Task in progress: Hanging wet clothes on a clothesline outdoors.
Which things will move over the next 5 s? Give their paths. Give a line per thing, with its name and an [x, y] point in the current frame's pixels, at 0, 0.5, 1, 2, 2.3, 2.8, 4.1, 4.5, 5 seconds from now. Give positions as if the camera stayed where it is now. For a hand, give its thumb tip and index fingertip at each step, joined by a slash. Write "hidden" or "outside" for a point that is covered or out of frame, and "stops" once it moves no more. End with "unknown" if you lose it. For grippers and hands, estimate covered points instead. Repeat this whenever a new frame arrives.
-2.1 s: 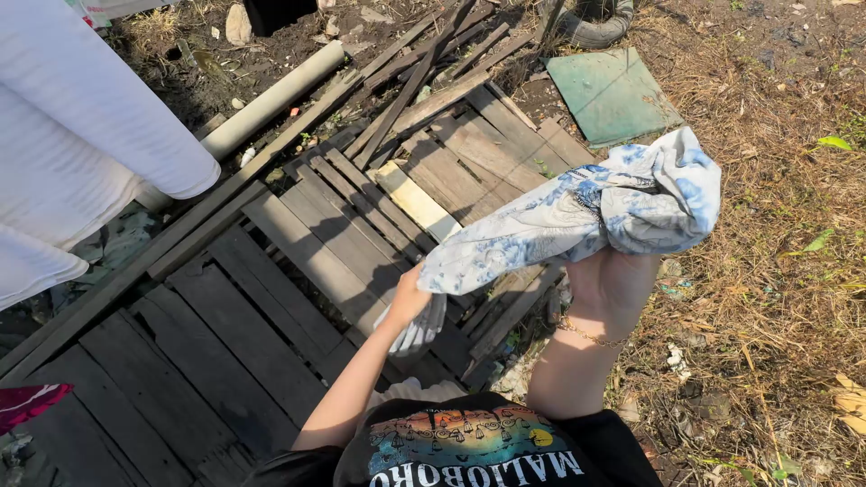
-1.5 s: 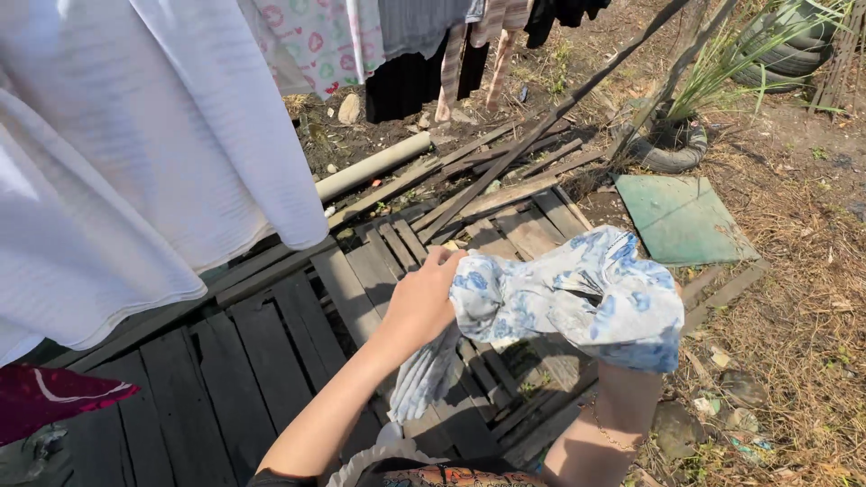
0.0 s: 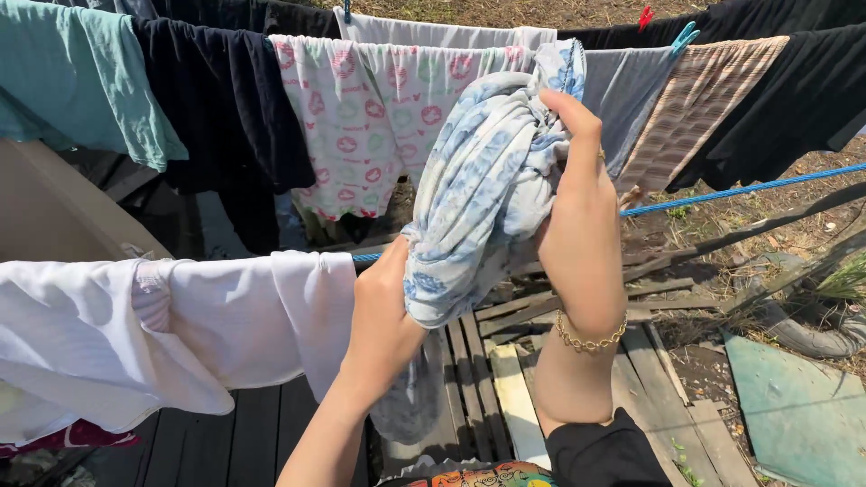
white garment with blue floral print: [467, 216] [414, 261] [442, 263] [442, 268] [433, 284] [432, 273] [390, 255] [401, 283] [469, 282]
left hand: [453, 271]/[436, 236] [415, 232]/[426, 206] [390, 195]/[387, 228] [398, 200]/[375, 225] [387, 207]/[392, 209] [402, 283]/[354, 250] [352, 170]/[333, 191] [376, 189]/[351, 225] [393, 195]/[361, 235]
right hand: [544, 174]/[555, 97] [394, 327]/[428, 276] [506, 168]/[500, 158] [537, 221]/[536, 232] [465, 158]/[476, 156] [449, 180]/[461, 187] [453, 181]/[479, 165] [408, 237]/[433, 214] [611, 183]/[600, 208]

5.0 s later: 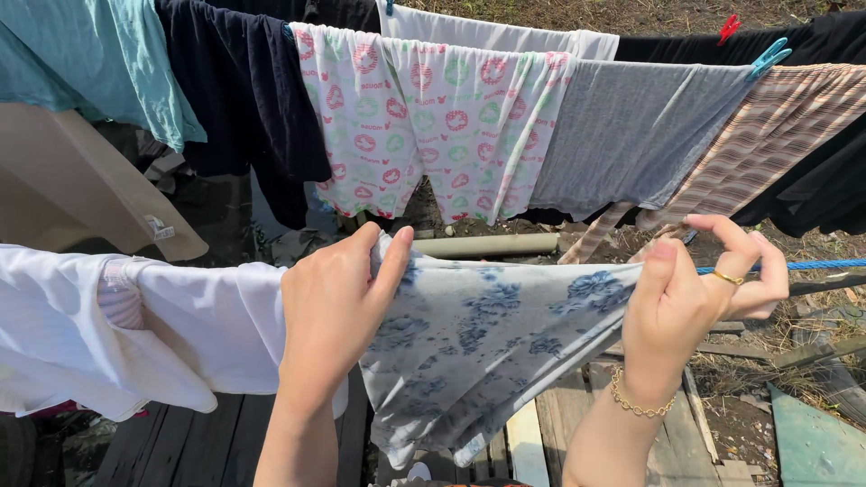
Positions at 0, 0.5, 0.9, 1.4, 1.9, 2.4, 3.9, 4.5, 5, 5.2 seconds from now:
white garment with blue floral print: [480, 338] [486, 329] [502, 328] [582, 330] [500, 319] [546, 304] [454, 330] [513, 334] [528, 342] [516, 337]
left hand: [408, 235]/[369, 273] [391, 246]/[373, 278] [419, 252]/[382, 276] [405, 252]/[379, 276] [387, 238]/[359, 261] [377, 322]/[363, 312] [391, 264]/[362, 235] [522, 300]/[530, 251] [532, 311]/[482, 298] [518, 299]/[485, 299]
right hand: [661, 248]/[643, 270] [509, 330]/[523, 286] [620, 270]/[628, 289] [462, 298]/[473, 274] [536, 272]/[552, 262] [434, 260]/[445, 255] [500, 265]/[515, 252] [637, 333]/[655, 339] [796, 273]/[761, 264] [728, 157]/[742, 180]

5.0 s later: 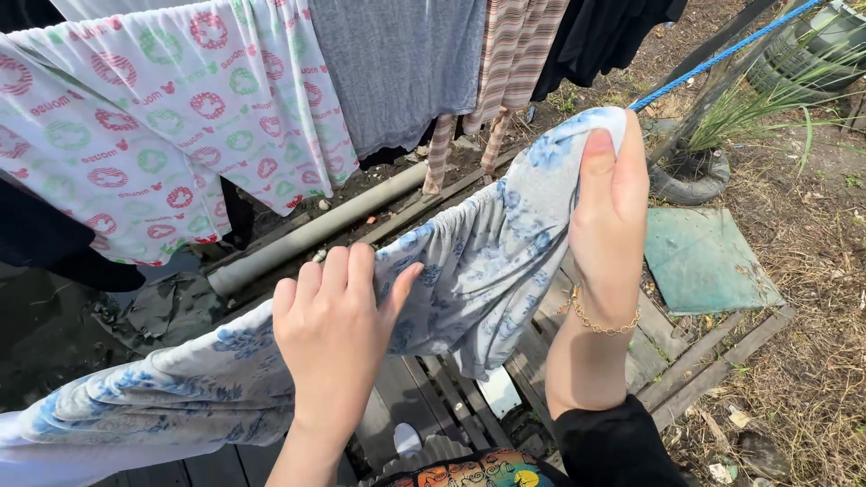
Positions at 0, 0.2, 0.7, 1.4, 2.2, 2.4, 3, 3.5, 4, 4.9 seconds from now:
white garment with blue floral print: [419, 298] [409, 298] [390, 314] [394, 282] [394, 305] [397, 308] [385, 327] [382, 330] [383, 325] [406, 306]
left hand: [413, 266]/[360, 278] [396, 261]/[363, 278] [347, 245]/[336, 280] [353, 241]/[333, 273] [392, 264]/[351, 291] [389, 261]/[348, 290] [393, 261]/[351, 290] [391, 258]/[348, 286] [392, 255]/[353, 283] [371, 238]/[327, 217]
right hand: [599, 130]/[574, 133] [512, 43]/[535, 60] [461, 273]/[511, 244] [541, 74]/[567, 56] [494, 263]/[508, 262] [504, 262]/[501, 237] [454, 291]/[459, 274] [428, 301]/[427, 273] [414, 328]/[409, 291] [449, 107]/[454, 65]

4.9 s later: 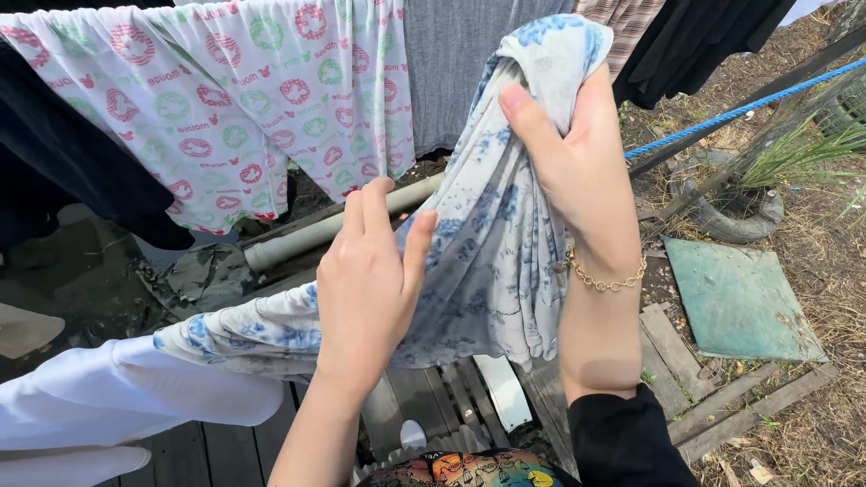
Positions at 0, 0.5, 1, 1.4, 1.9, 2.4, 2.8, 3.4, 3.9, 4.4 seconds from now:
white garment with blue floral print: [453, 277] [434, 289] [371, 318] [369, 321] [346, 281] [396, 302] [412, 289] [435, 287] [435, 287] hidden
left hand: [428, 209]/[386, 186] [449, 235]/[413, 241] [293, 351]/[229, 280] [249, 330]/[208, 274] [140, 129]/[126, 95] [288, 264]/[263, 297] [364, 293]/[329, 252] [352, 283]/[287, 246] [314, 464]/[260, 439] outside
right hand: [514, 92]/[522, 53] [453, 197]/[469, 195] [481, 189]/[497, 205] [478, 188]/[497, 201] [478, 191]/[499, 205] [537, 185]/[515, 195] [496, 240]/[501, 182] [473, 309]/[504, 226] [307, 427]/[290, 398] outside

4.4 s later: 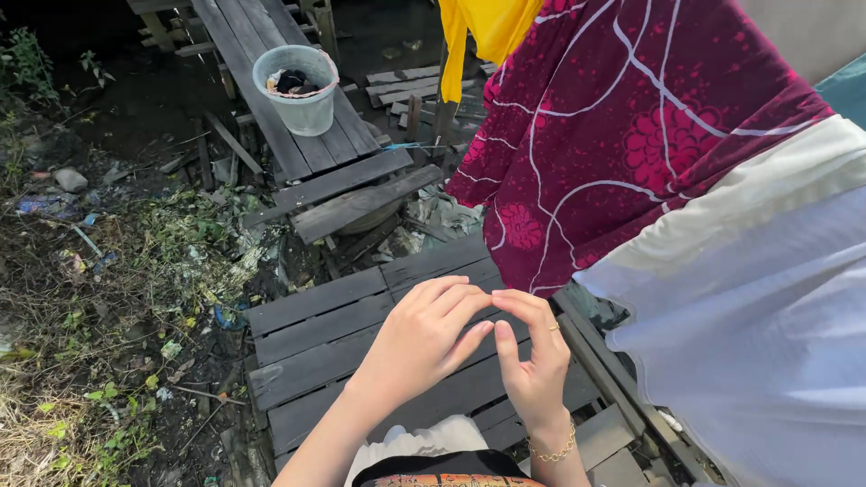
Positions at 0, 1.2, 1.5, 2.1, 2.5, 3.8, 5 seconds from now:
black underwear: [296, 84] [296, 84] [296, 84] [296, 84] [296, 84] [302, 120] [285, 71]
left hand: [489, 333]/[486, 304] [242, 109]/[240, 107] [220, 71]/[216, 70] [202, 50]/[202, 51] [251, 73]/[254, 74] [279, 106]/[281, 107] [281, 83]/[272, 68]
right hand: [499, 321]/[501, 302] [312, 111]/[310, 109] [297, 84]/[297, 84] [274, 63]/[275, 65] [284, 82]/[284, 85] [297, 102]/[296, 101] [295, 63]/[296, 54]

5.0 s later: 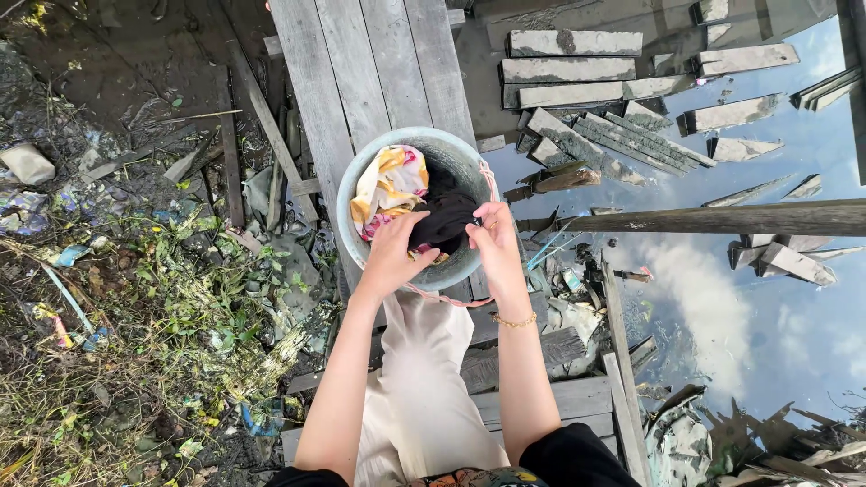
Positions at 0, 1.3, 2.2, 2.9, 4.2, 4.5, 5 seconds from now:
black underwear: [444, 221] [337, 297] [220, 436] [358, 459] outside outside outside
left hand: [434, 250]/[424, 214] [218, 386]/[224, 343] [174, 448]/[185, 381] outside/[332, 416] outside outside outside
right hand: [469, 229]/[477, 215] [397, 304]/[418, 255] outside/[307, 389] outside/[465, 423] outside outside outside

